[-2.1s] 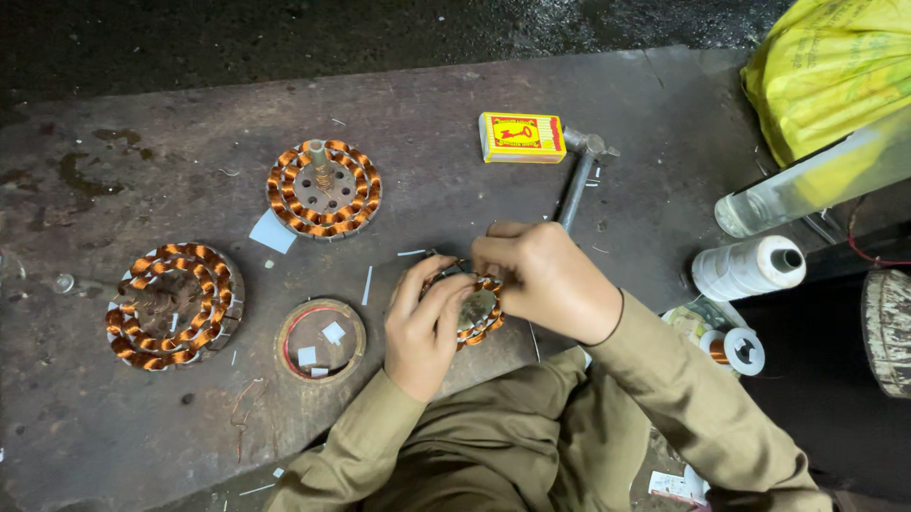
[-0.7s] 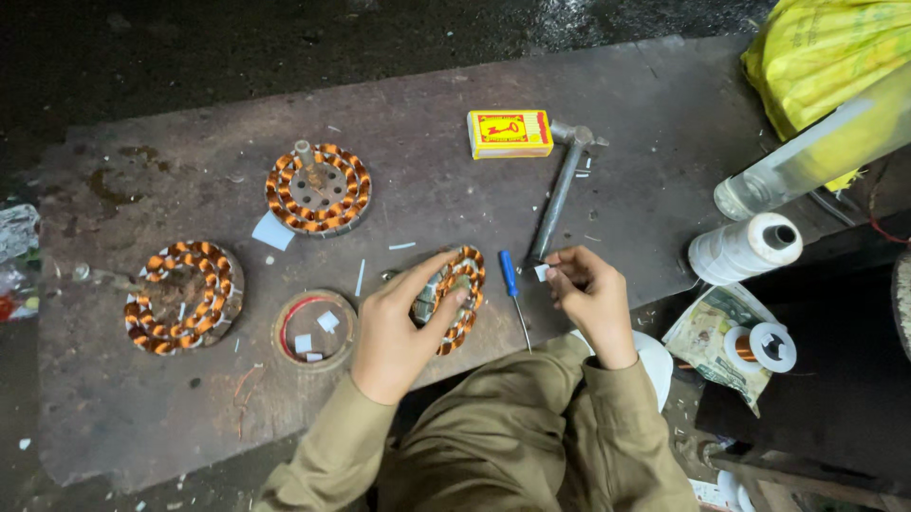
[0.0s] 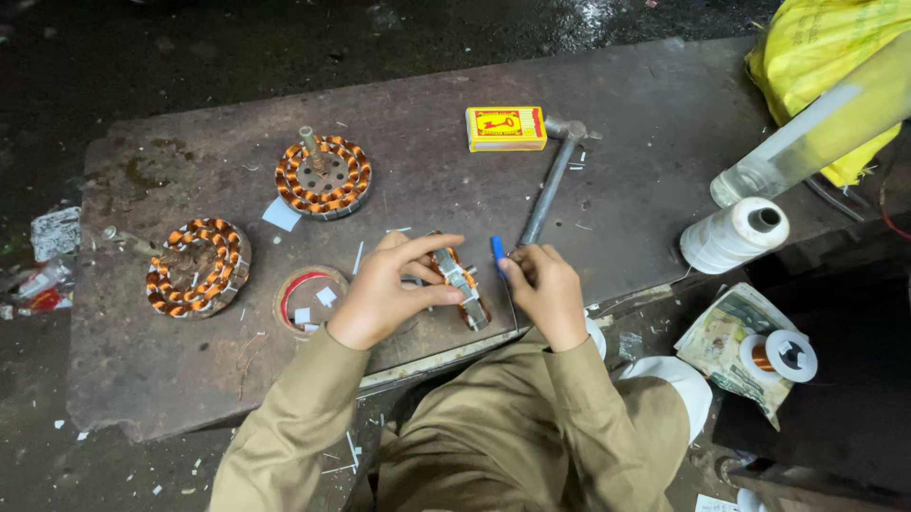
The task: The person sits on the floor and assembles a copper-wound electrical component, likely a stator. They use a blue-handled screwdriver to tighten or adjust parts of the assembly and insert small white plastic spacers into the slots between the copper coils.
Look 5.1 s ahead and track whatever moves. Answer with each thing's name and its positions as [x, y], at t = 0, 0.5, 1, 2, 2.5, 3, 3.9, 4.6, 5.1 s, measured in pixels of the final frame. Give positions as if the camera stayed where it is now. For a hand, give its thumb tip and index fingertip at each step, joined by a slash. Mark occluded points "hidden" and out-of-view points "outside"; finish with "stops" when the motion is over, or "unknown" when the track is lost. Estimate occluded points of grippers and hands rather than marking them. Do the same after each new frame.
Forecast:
copper-wound stator with metal shaft: [458, 284] [475, 272] [475, 270] [482, 261] [488, 265] [484, 263] [483, 261] [488, 260] [497, 261]
blue-handled screwdriver: [504, 273] [522, 255] [574, 259] [523, 255] [540, 264] [548, 300] [525, 258] [578, 267] [617, 240]
left hand: [460, 299]/[457, 243] [485, 284]/[473, 252] [489, 280]/[476, 243] [492, 272]/[479, 239] [494, 277]/[486, 241] [494, 274]/[481, 241] [499, 276]/[480, 249] [498, 277]/[485, 250] [504, 278]/[492, 251]
right hand: [502, 261]/[517, 256] [515, 259]/[532, 259] [604, 250]/[628, 229] [558, 260]/[572, 255] [572, 271]/[582, 270] [580, 309]/[597, 306] [518, 262]/[554, 250] [560, 266]/[610, 264] [602, 219]/[630, 204]

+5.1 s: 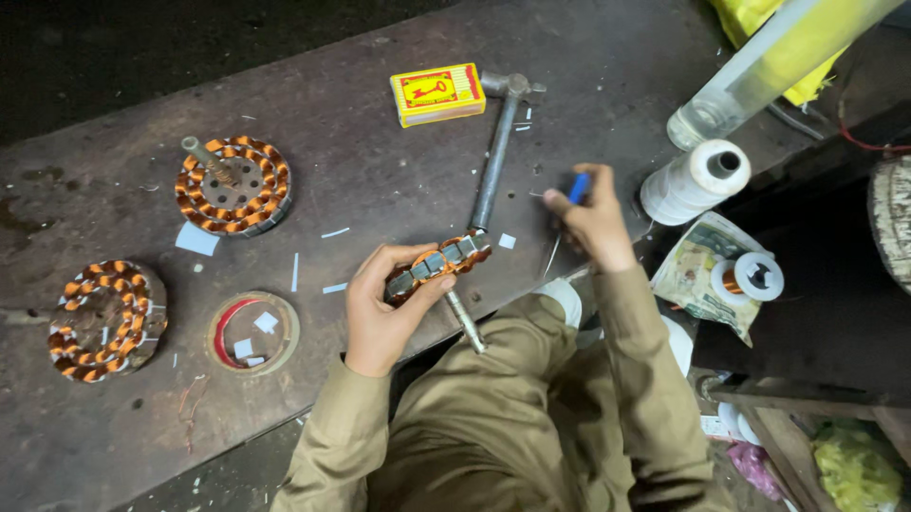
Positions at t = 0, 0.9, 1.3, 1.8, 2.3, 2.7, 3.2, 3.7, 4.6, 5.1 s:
copper-wound stator with metal shaft: [438, 265] [429, 260] [427, 262] [426, 261] [426, 261] [421, 259] [420, 262] stops
blue-handled screwdriver: [568, 213] [503, 200] stops
small white plastic spacer: [507, 240] [504, 255] [508, 255] [506, 256] [502, 255] [447, 263] [444, 264] [448, 264] [440, 263] [439, 263]
right hand: [550, 191]/[578, 169] [509, 256]/[501, 244] [529, 262]/[509, 241] [512, 269]/[501, 251] [506, 264]/[505, 251] [477, 274]/[461, 260] [476, 274]/[458, 266] [471, 266]/[464, 268] [475, 284]/[449, 268] [481, 270]/[453, 264]

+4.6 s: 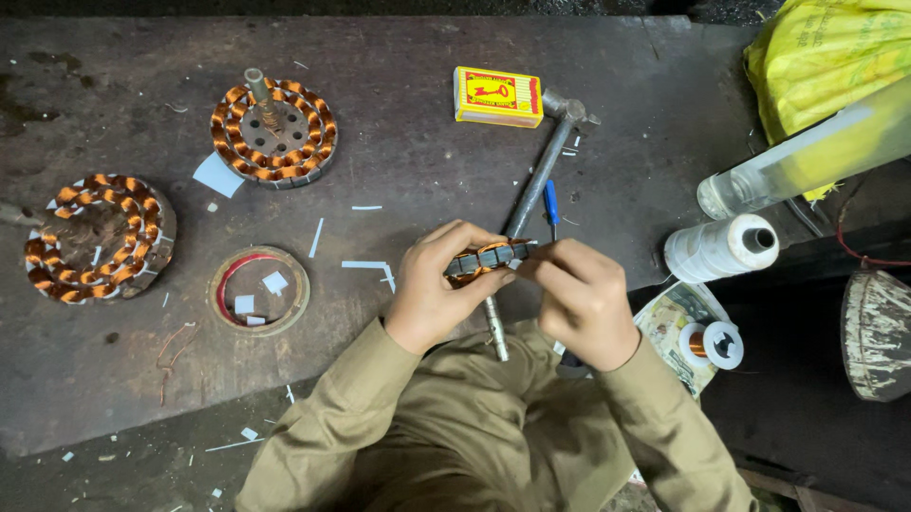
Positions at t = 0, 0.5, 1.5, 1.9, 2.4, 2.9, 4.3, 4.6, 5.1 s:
copper-wound stator with metal shaft: [487, 260] [487, 261] [498, 262] [502, 264] [505, 259] [501, 257] [508, 262] [511, 267] [513, 274]
small white plastic spacer: [515, 265] [513, 264] [528, 268] [530, 267] [530, 250] [529, 236] hidden hidden hidden
left hand: [507, 274]/[497, 244] [512, 276]/[498, 246] [519, 282]/[510, 245] [521, 285]/[519, 248] [515, 272]/[511, 239] [518, 265]/[511, 233] [529, 275]/[521, 240] [530, 281]/[523, 247] [530, 288]/[525, 250]
right hand: [543, 294]/[526, 272] [552, 282]/[531, 269] [543, 282]/[546, 263] [555, 295]/[538, 275] [538, 294]/[537, 271] [547, 261]/[534, 241] [560, 283]/[545, 259] [566, 294]/[543, 267] [560, 301]/[549, 281]

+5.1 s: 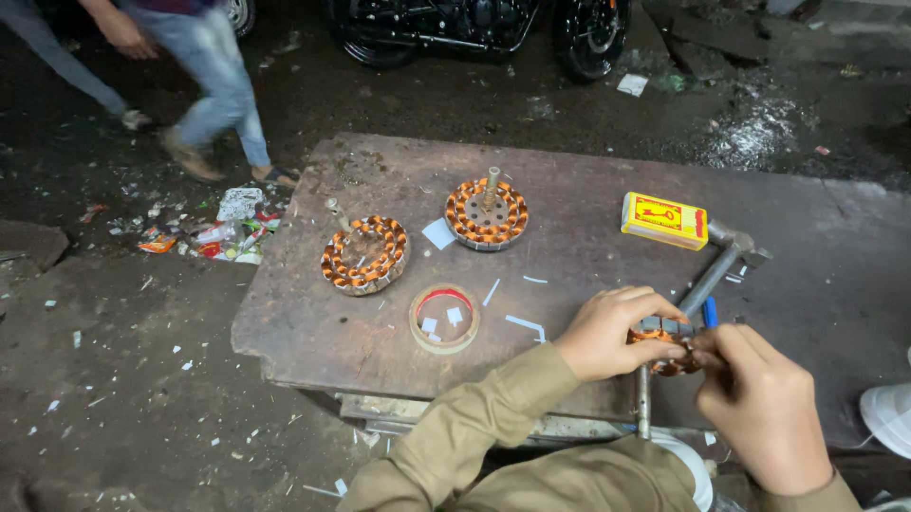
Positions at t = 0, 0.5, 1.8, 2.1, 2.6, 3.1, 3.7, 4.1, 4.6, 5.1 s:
copper-wound stator with metal shaft: [662, 343] [660, 340] [674, 339] [678, 340] [686, 345] [689, 345] [682, 337] [675, 337] stops
small white plastic spacer: hidden hidden hidden [766, 359] [733, 343] [728, 346] [722, 350] [718, 353] [691, 351] [693, 348]
left hand: [678, 358]/[676, 324] [680, 356]/[677, 320] [686, 350]/[682, 321] [688, 351]/[684, 321] [697, 360]/[704, 330] [698, 356]/[705, 323] [684, 346]/[698, 317] [679, 353]/[686, 320] [675, 353]/[682, 321] [684, 355]/[687, 320]
right hand: [710, 374]/[699, 349] [712, 369]/[701, 350] [755, 363]/[764, 342] [771, 372]/[781, 359] [738, 347]/[747, 335] [753, 360]/[758, 344] [753, 364]/[758, 349] [731, 378]/[737, 358] [704, 372]/[711, 361] [714, 379]/[711, 353]

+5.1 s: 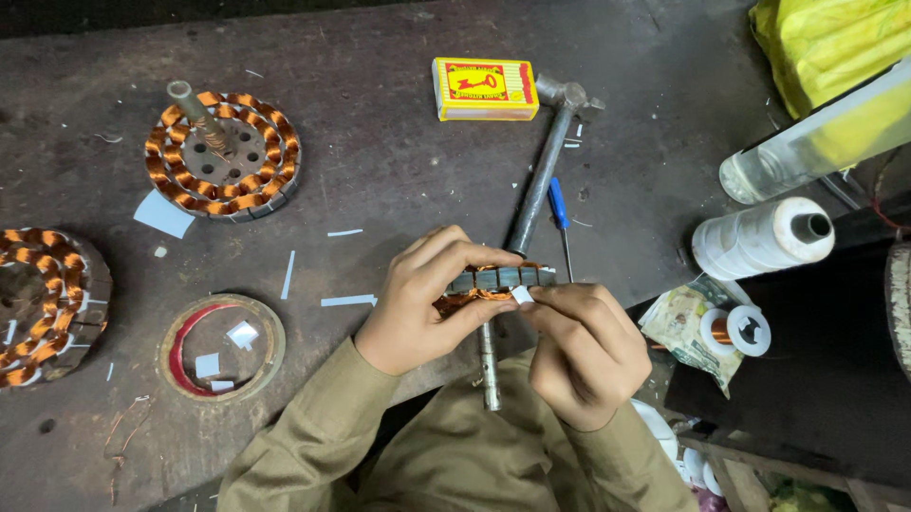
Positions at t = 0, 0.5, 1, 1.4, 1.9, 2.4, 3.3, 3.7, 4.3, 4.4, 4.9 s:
small white plastic spacer: [521, 294] [526, 290] [551, 297] [546, 296] [532, 293] [533, 290] [537, 287] [538, 282] [540, 289] [542, 289] [542, 280]
right hand: [549, 323]/[541, 303] [552, 329]/[531, 290] [559, 297]/[567, 300] [559, 300]/[565, 305] [541, 306]/[553, 307] [544, 332]/[539, 291] [543, 329]/[535, 286] [555, 316]/[535, 277] [566, 315]/[544, 291] [572, 316]/[544, 289] [573, 300]/[539, 275]

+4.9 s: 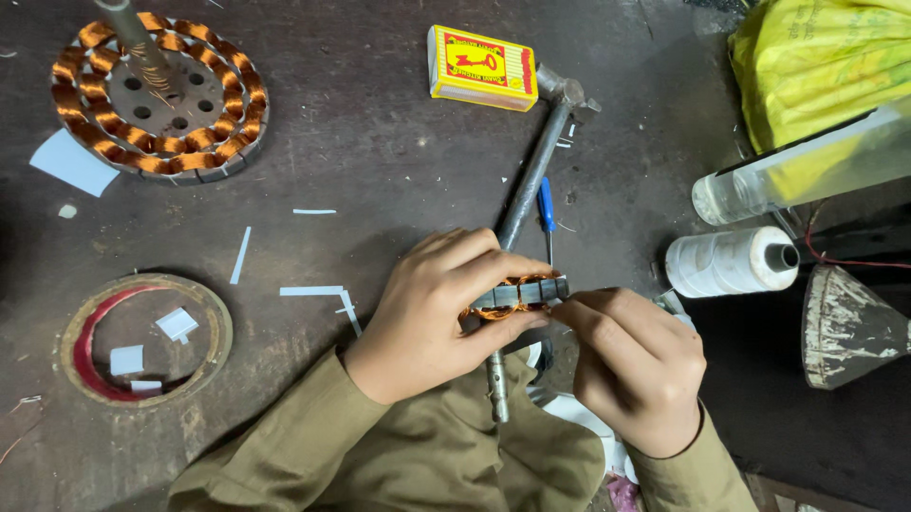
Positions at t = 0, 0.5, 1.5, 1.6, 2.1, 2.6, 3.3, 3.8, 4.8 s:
copper-wound stator with metal shaft: [510, 297] [509, 296] [506, 298] [506, 298] [514, 305] [522, 308] [523, 295] [526, 299] [529, 293]
blue-handled screwdriver: [549, 229] [549, 229] [549, 229] [549, 229] [549, 229] [586, 224] [698, 293] [683, 282] [671, 394]
small white plastic spacer: [555, 303] [542, 301] [525, 299] [525, 298] [521, 306] [521, 306] [521, 306] [521, 306] hidden
left hand: [541, 321]/[542, 274] [542, 315]/[542, 275] [532, 328]/[507, 275] [532, 326]/[509, 277] [534, 331]/[526, 267] [541, 333]/[547, 285] [538, 329]/[538, 272] [544, 326]/[540, 274] [541, 316]/[533, 272]
right hand: [590, 330]/[563, 301] [605, 320]/[581, 292] [538, 303]/[538, 295] [537, 301]/[537, 295] [546, 296]/[553, 286] [583, 221]/[598, 220] [767, 283]/[731, 264] [730, 260]/[707, 260] [723, 388]/[709, 381]

